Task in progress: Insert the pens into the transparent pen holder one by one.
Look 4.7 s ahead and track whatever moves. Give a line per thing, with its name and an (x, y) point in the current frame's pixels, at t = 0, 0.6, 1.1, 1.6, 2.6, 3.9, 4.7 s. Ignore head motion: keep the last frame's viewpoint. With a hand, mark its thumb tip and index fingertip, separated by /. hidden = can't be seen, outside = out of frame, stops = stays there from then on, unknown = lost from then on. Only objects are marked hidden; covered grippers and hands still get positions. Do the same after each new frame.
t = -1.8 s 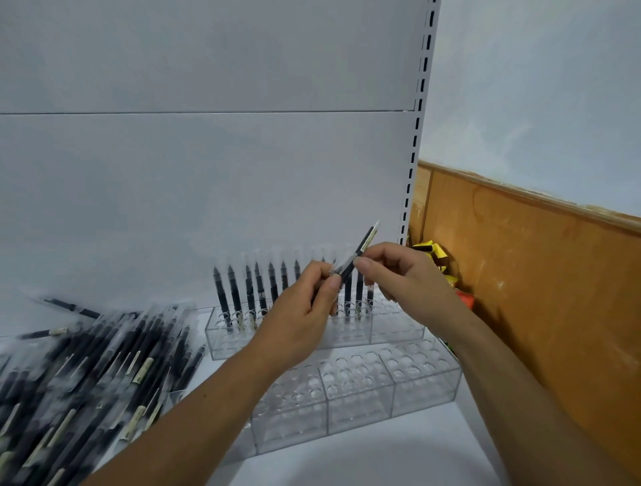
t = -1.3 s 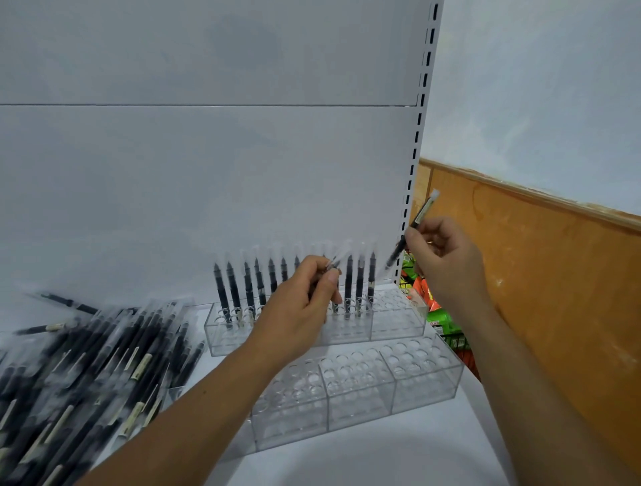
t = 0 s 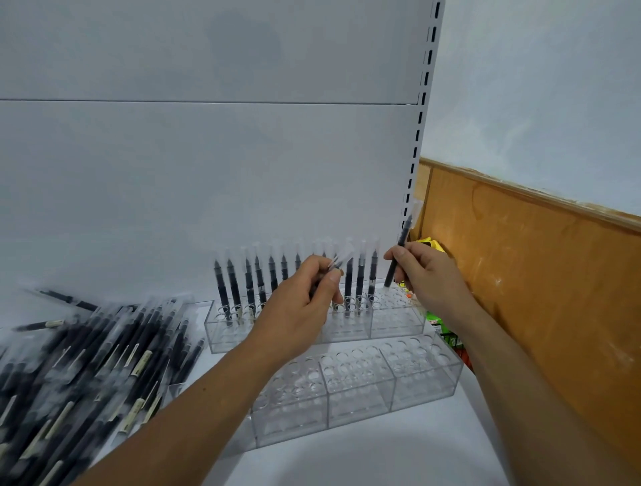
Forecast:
black pen with clear cap: (400, 246) (384, 269) (385, 271) (380, 274) stops
black pen with clear cap: (327, 271) (326, 271) (327, 274) (326, 272) (428, 243) (390, 273) (390, 273)
left hand: (337, 270)/(344, 278) (337, 269)/(344, 278) (340, 271)/(344, 280) (338, 271)/(342, 280) (341, 327)/(336, 296) (177, 311)/(184, 304) (156, 360)/(151, 354)
right hand: (396, 246)/(383, 257) (376, 272)/(380, 291) (381, 270)/(399, 297) (377, 277)/(383, 291) (442, 214)/(434, 225) (248, 307)/(263, 315) (173, 372)/(184, 383)

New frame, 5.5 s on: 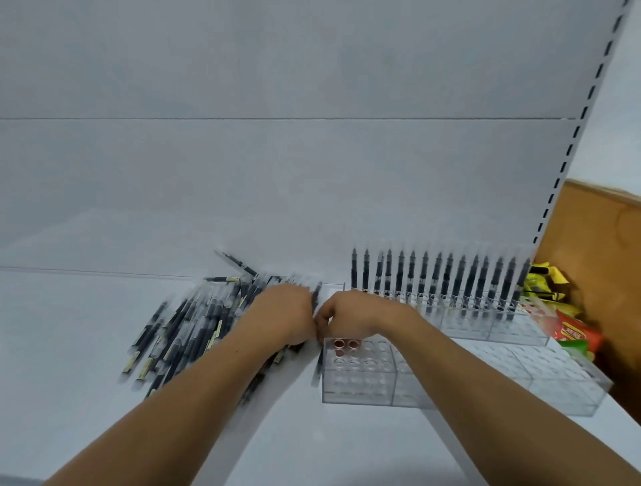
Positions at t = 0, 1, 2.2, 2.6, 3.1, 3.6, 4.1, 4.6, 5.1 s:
black pen with clear cap: (319, 351) (384, 248) (536, 276) (536, 284) (534, 282) stops
black pen with clear cap: hidden (362, 233) (484, 270) (485, 265) (436, 253) (392, 243) (361, 256) (356, 271) (353, 276)
black pen with clear cap: hidden (353, 211) (495, 251) (494, 247) (440, 212) (351, 226) (331, 226) (342, 236) (340, 240)
left hand: (305, 318)/(297, 317) (361, 241)/(371, 237) (481, 279)/(494, 275) (479, 278)/(492, 271) (436, 249)/(449, 242) (351, 256)/(360, 249) (331, 253)/(337, 254) (339, 265)/(346, 265) (337, 268)/(344, 264)
right hand: (325, 328)/(324, 339) (378, 253)/(384, 238) (532, 273)/(537, 271) (527, 283)/(538, 289) (452, 231)/(443, 232) (396, 226)/(400, 228) (364, 240)/(369, 242) (350, 259)/(358, 262) (347, 270)/(357, 276)

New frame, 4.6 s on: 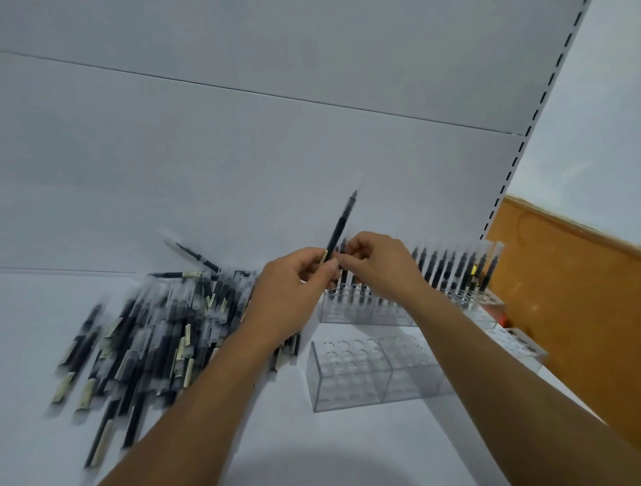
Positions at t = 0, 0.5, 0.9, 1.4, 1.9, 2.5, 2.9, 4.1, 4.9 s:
black pen with clear cap: (340, 228) (333, 233) (349, 245) (359, 250) (352, 272) hidden hidden hidden hidden
black pen with clear cap: hidden hidden hidden hidden hidden hidden hidden (205, 262) (378, 231)
black pen with clear cap: hidden hidden hidden hidden hidden hidden hidden (65, 312) (299, 234)
black pen with clear cap: hidden hidden hidden hidden hidden hidden hidden (59, 269) (288, 209)
left hand: (334, 260)/(344, 259) (330, 262)/(336, 259) (339, 272)/(340, 268) (338, 297)/(335, 276) (337, 295)/(337, 280) (238, 263)/(240, 260) (98, 327)/(79, 316) (60, 294)/(69, 291) (294, 228)/(305, 225)
right hand: (336, 254)/(344, 256) (331, 265)/(342, 271) (352, 227)/(351, 238) (356, 233)/(358, 241) (341, 265)/(357, 279) (278, 302)/(293, 310) (195, 301)/(216, 290) (208, 265)/(195, 261) (367, 252)/(367, 252)

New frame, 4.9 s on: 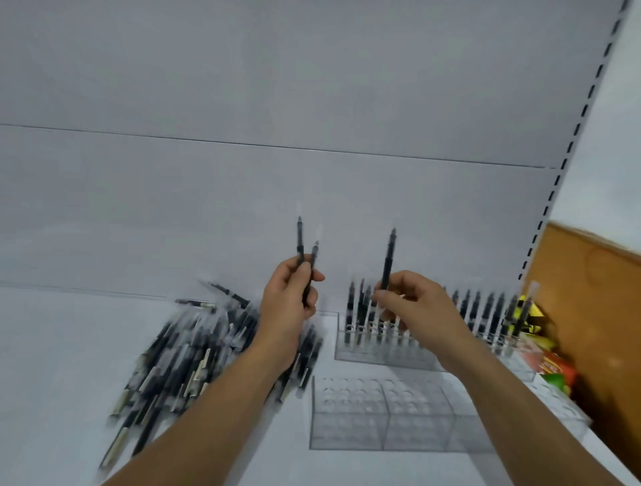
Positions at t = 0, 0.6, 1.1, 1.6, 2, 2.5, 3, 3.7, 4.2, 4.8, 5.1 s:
black pen with clear cap: (387, 270) (394, 285) (378, 310) hidden hidden hidden hidden hidden hidden hidden hidden
black pen with clear cap: (311, 271) (327, 302) (331, 301) (348, 301) (393, 270) (396, 285) (388, 307) hidden hidden hidden hidden
black pen with clear cap: (301, 248) (320, 273) (324, 275) (341, 279) (331, 277) (336, 276) (346, 280) (417, 280) (397, 307) hidden hidden
left hand: (306, 265)/(316, 262) (323, 292)/(332, 286) (327, 294)/(337, 288) (340, 300)/(349, 296) (330, 294)/(339, 291) (333, 296)/(343, 291) (340, 299)/(349, 290) (355, 315)/(345, 288) (356, 325)/(346, 303) (342, 301)/(339, 285) (235, 321)/(239, 309)
right hand: (375, 290)/(375, 290) (386, 291)/(386, 288) (367, 315)/(379, 322) (356, 284)/(356, 287) (419, 242)/(415, 247) (405, 257)/(405, 259) (386, 302)/(399, 311) (421, 258)/(420, 263) (391, 299)/(403, 309) (404, 298)/(412, 308) (288, 325)/(285, 330)

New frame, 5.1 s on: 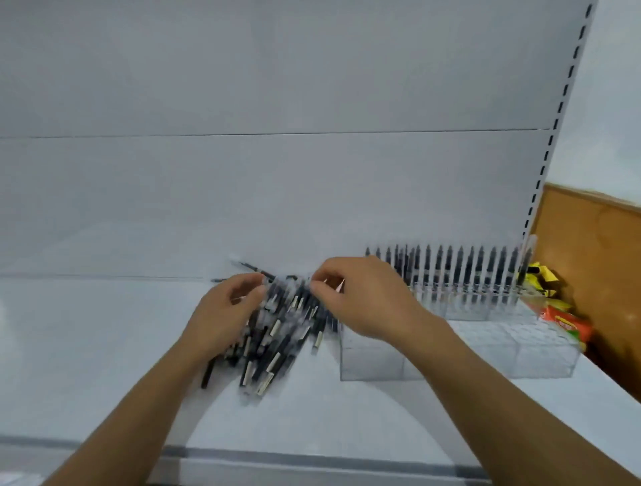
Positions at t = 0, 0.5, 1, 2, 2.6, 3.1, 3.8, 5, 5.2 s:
black pen with clear cap: hidden hidden hidden (276, 352) (397, 260) (446, 232) (431, 250) hidden hidden
black pen with clear cap: hidden hidden hidden (212, 297) (339, 229) (373, 223) (375, 235) (429, 247) (448, 233)
black pen with clear cap: hidden hidden hidden (200, 321) (331, 258) (364, 243) (364, 254) (410, 264) (399, 245)
left hand: (265, 284)/(267, 276) (210, 371)/(205, 337) (211, 368)/(197, 340) (198, 331)/(211, 308) (335, 258)/(342, 237) (363, 249)/(374, 227) (362, 263)/(372, 240) (413, 267)/(432, 247) (392, 256)/(405, 238)
right hand: (310, 279)/(308, 285) (237, 385)/(242, 380) (245, 387)/(258, 386) (261, 353)/(263, 355) (422, 278)/(433, 275) (436, 245)/(443, 236) (422, 253)/(424, 255) (443, 227)/(437, 237) (466, 217)/(457, 224)

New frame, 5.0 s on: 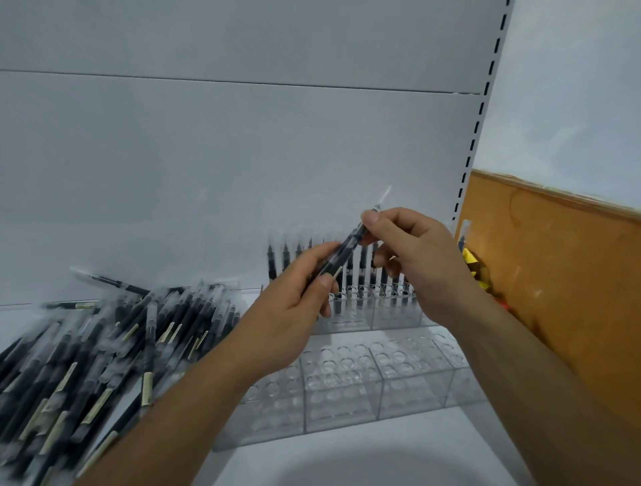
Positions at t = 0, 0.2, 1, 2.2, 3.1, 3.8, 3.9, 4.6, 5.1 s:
black pen with clear cap: (350, 243) (374, 222) (366, 265) hidden hidden hidden hidden hidden hidden
black pen with clear cap: (324, 268) (310, 241) (316, 250) (367, 270) hidden hidden hidden hidden hidden
black pen with clear cap: hidden hidden hidden hidden hidden (154, 302) (178, 297) (229, 294) (247, 251)
small bunch of black pens: hidden hidden hidden hidden hidden hidden hidden (124, 331) (155, 252)
left hand: (330, 272)/(352, 242) (302, 257)/(318, 231) (309, 265)/(325, 240) (358, 315)/(351, 289) (29, 412)/(12, 417) (93, 347)/(45, 376) (84, 351)/(47, 372) (143, 323)/(116, 330) (154, 265)/(148, 282)
right hand: (366, 213)/(360, 228) (395, 200)/(386, 209) (362, 232)/(364, 244) (365, 246)/(371, 244) (108, 337)/(136, 331) (143, 314)/(153, 297) (164, 300)/(172, 279) (229, 301)/(226, 283) (253, 268)/(248, 260)

